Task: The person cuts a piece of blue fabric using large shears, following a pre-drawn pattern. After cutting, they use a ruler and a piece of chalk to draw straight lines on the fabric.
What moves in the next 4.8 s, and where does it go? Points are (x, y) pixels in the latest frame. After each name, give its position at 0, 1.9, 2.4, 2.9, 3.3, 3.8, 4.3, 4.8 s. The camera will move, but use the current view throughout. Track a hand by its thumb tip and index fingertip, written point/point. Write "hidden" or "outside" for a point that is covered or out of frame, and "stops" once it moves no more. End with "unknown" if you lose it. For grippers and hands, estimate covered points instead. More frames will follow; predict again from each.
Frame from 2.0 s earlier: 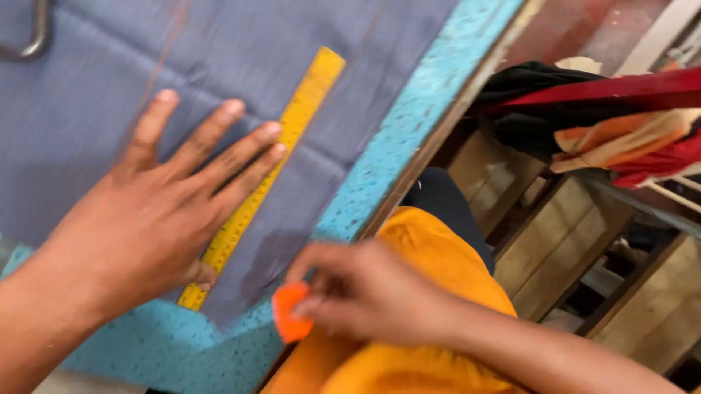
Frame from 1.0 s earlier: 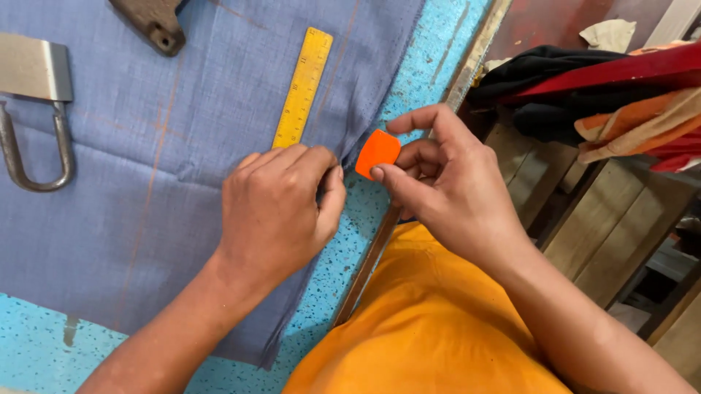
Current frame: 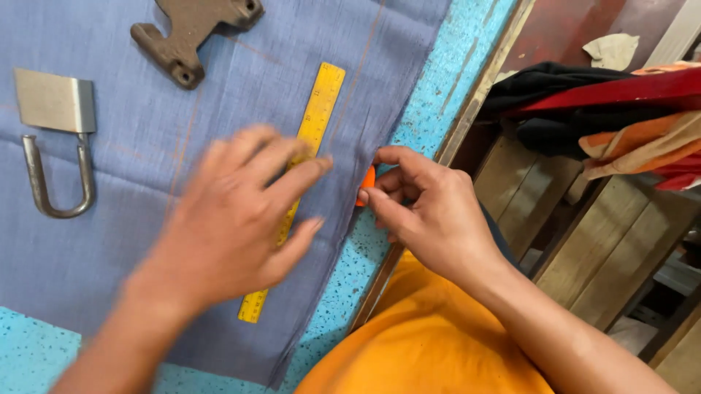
yellow ruler: (294, 192) hidden (333, 110) (307, 179) (304, 191) (278, 261) (283, 264) (264, 301)
blue fabric panel: (170, 175) (237, 153) (216, 199) (159, 172) (154, 178) (168, 215) (174, 221) (251, 191)
right hand: (368, 192)/(370, 165) (415, 39)/(409, 41) (360, 135)/(373, 122) (356, 134)/(365, 128) (314, 243)/(324, 231) (331, 250)/(325, 235) (304, 305)/(296, 285) (302, 306)/(297, 299)

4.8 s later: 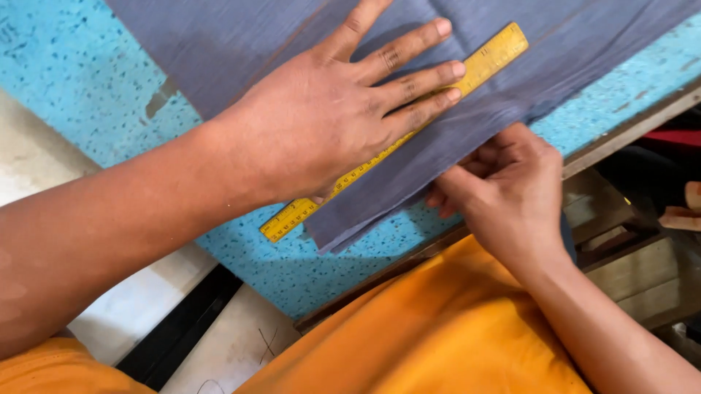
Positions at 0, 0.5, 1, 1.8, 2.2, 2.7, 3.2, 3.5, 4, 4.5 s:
yellow ruler: (400, 137) (397, 140) (398, 138) (400, 136) (394, 132) (377, 139) (384, 132) (453, 94) outside outside
orange tailor's chalk: hidden hidden hidden hidden (289, 245) (682, 73) outside outside outside outside
blue fabric panel: (416, 16) (409, 19) (414, 20) (426, 23) outside outside stops
left hand: (362, 143)/(458, 92) (368, 138)/(451, 97) (364, 144)/(450, 95) (345, 155)/(454, 92) (376, 139)/(456, 91) (361, 171)/(473, 69) (418, 119)/(420, 79) (489, 52)/(473, 30) unknown
right hand: (440, 164)/(442, 152) (445, 164)/(440, 149) (446, 162)/(440, 153) (350, 219)/(344, 232) (290, 253)/(283, 269) (688, 87)/(668, 80) outside outside outside outside

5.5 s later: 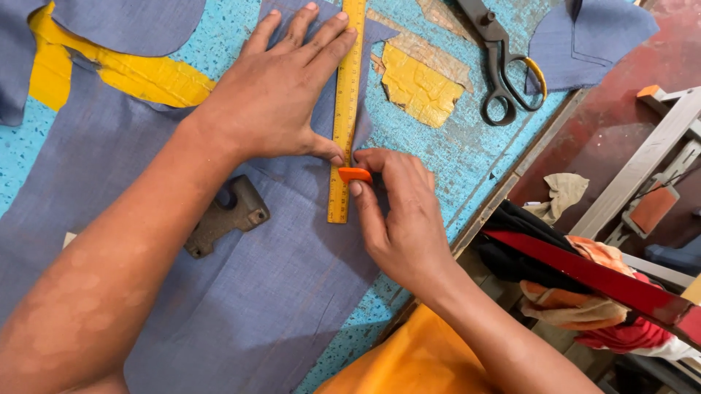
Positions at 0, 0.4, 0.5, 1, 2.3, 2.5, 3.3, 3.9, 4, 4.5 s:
yellow ruler: (347, 104) (346, 103) (346, 104) (345, 107) (347, 114) (347, 108) (356, 124) (359, 125) (358, 124) (320, 113)
orange tailor's chalk: (355, 175) (353, 174) (353, 172) (364, 145) (371, 108) (376, 123) (373, 95) (399, 144) (404, 137) (441, 161)
left hand: (340, 162)/(350, 32) (336, 159)/(351, 32) (336, 158)/(352, 32) (334, 162)/(353, 78) (340, 167)/(347, 76) (339, 168)/(368, 53) (395, 181)/(331, 79) (396, 179)/(332, 76) (396, 176)/(328, 68) (341, 169)/(307, 62)
right hand: (359, 184)/(357, 171) (353, 179)/(355, 176) (353, 179)/(356, 175) (363, 153)/(364, 145) (368, 107)/(373, 104) (373, 115)/(374, 111) (378, 95)/(367, 78) (413, 135)/(390, 130) (418, 126)/(399, 118) (455, 165)/(452, 150)

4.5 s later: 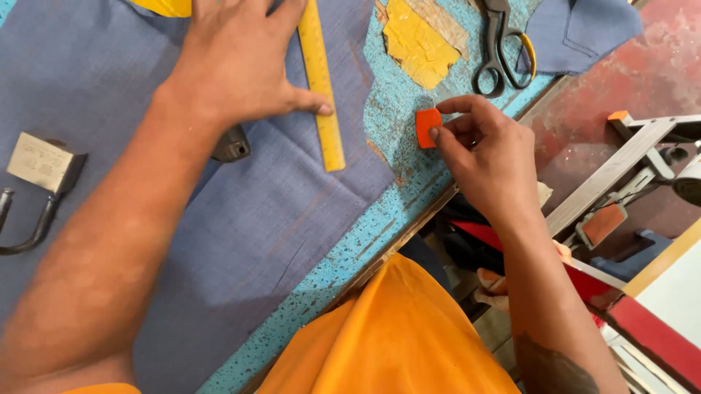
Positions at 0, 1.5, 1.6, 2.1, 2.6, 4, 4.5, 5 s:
yellow ruler: (314, 57) (340, 117) (340, 118) (340, 122) (342, 132) (347, 137) (347, 106) outside
orange tailor's chalk: (427, 127) (373, 97) (374, 95) (367, 125) (370, 130) hidden (408, 215) (621, 96)
blue fabric panel: (203, 208) (203, 208) (203, 208) (203, 208) (203, 208) (203, 208) (203, 208) (178, 206)
left hand: (328, 121)/outside (328, 187)/(359, 66) (328, 186)/(359, 64) (332, 188)/(363, 64) (350, 195)/(348, 71) (389, 197)/(345, 98) (360, 205)/(343, 188) (281, 171)/(279, 178)
right hand: (440, 132)/(439, 117) (374, 96)/(383, 85) (376, 94)/(383, 82) (370, 120)/(368, 113) (372, 123)/(370, 117) (439, 178)/(428, 189) (387, 210)/(403, 206) (571, 93)/(584, 104)

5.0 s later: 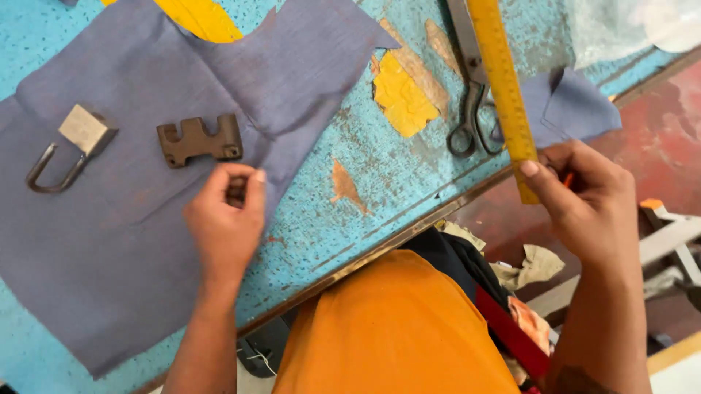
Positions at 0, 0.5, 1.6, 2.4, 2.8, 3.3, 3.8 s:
yellow ruler: (502, 77) (487, 61) (380, 73) (310, 97) (318, 92) (322, 99) (331, 94)
orange tailor's chalk: (568, 181) (583, 142) hidden (386, 224) (395, 209) (416, 186) (418, 148)
left hand: (260, 178)/(258, 183) (257, 190)/(261, 195) (317, 175)/(312, 163) (312, 140)/(318, 68) (340, 139)/(328, 115) (319, 161)/(332, 72) (347, 159)/(333, 68)
right hand: (526, 169)/(537, 180) (543, 135)/(551, 144) (457, 141)/(455, 141) (388, 226)/(391, 221) (395, 217)/(404, 197) (418, 192)/(426, 172) (423, 152)/(428, 132)

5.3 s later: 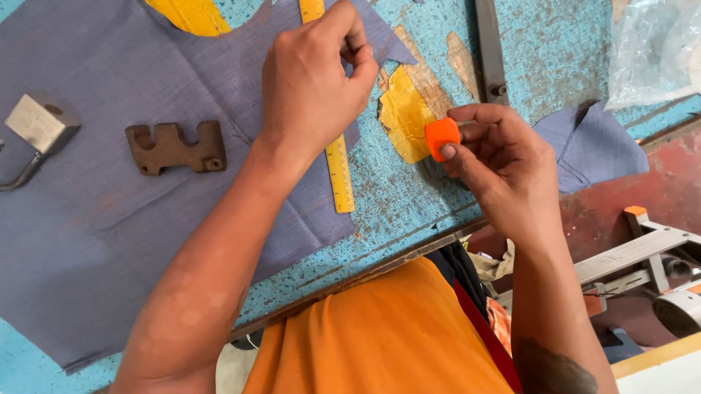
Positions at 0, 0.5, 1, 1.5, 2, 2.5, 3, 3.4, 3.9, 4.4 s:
yellow ruler: (331, 126) (331, 126) (346, 52) (193, 107) outside outside outside outside outside outside
orange tailor's chalk: (441, 139) (459, 137) (457, 116) (350, 141) outside outside outside outside outside outside
left hand: (361, 51)/(353, 59) (320, 116)/(304, 107) (345, 138)/(332, 118) (255, 190)/(257, 168) outside outside outside outside outside outside
right hand: (445, 148)/(453, 122) (467, 144)/(473, 118) (462, 123)/(469, 111) (352, 143)/(359, 130) outside outside outside outside outside outside

